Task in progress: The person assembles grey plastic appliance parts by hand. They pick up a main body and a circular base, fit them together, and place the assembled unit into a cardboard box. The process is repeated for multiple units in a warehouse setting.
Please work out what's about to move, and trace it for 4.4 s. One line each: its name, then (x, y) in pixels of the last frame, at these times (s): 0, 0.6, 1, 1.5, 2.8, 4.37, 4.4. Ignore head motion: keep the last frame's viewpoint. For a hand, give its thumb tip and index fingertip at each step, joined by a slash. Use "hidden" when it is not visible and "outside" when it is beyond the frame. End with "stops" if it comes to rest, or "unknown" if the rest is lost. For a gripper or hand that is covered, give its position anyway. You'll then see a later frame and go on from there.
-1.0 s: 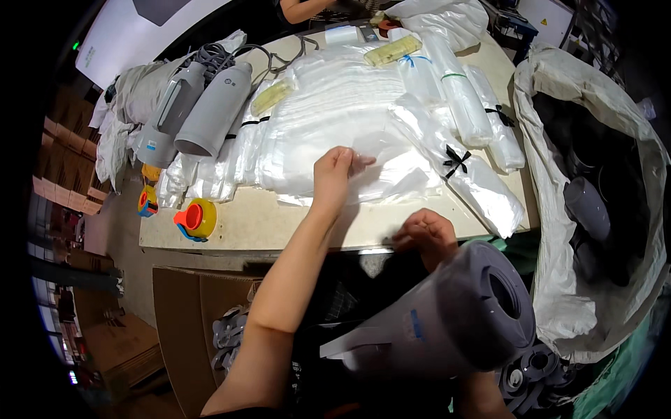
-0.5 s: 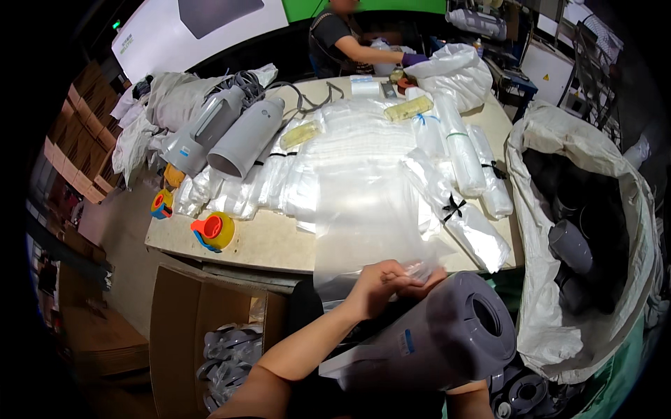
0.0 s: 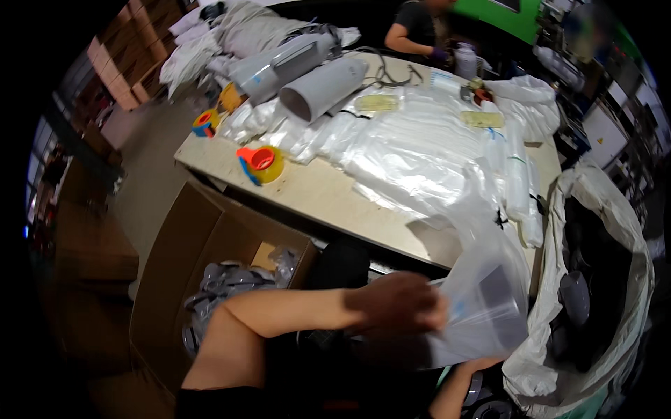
grey flask body with dark base: (446, 323) (240, 265) (278, 274) hidden hidden hidden hidden
clear plastic bag: (477, 278) (224, 254) (278, 271) hidden hidden hidden hidden
grey flask body with handle: (323, 89) (323, 89) (323, 89) (323, 89) (436, 226) (446, 306) (438, 301)
left hand: (425, 319)/(426, 317) (316, 331)/(318, 320) (238, 232)/(247, 226) (284, 150)/(267, 135) (342, 214)/(353, 208) (415, 261)/(381, 257) (402, 251)/(371, 250)
right hand: (492, 331)/(506, 329) (283, 274)/(286, 248) (403, 334)/(399, 332) (381, 321)/(379, 317) (582, 278)/(595, 277) (440, 380)/(453, 377) (440, 378)/(451, 375)

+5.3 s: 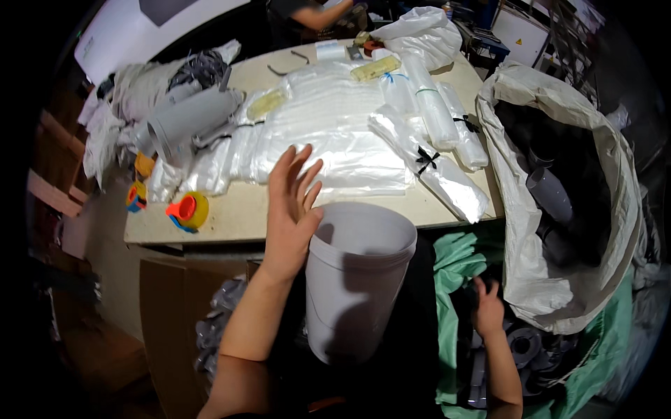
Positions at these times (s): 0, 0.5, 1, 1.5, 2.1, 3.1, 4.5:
grey flask body with handle: (354, 281) (351, 297) (351, 297) (350, 298) (408, 330) (401, 299) (202, 307)
dark grey circular base: hidden (367, 223) (358, 237) (366, 226) (479, 312) (452, 274) (228, 313)
clear plastic bag: hidden hidden hidden hidden (341, 154) (347, 167) (162, 314)
left hand: (324, 206)/(291, 146) (332, 255)/(328, 173) (345, 283)/(317, 210) (350, 216)/(351, 219) (389, 204)/(391, 202) (356, 190)/(365, 202) (247, 338)/(253, 332)
right hand: (480, 303)/(483, 279) (430, 253)/(421, 192) (381, 285)/(425, 211) (347, 259)/(369, 222) (531, 266)/(508, 280) (395, 223)/(391, 219) (237, 294)/(234, 276)

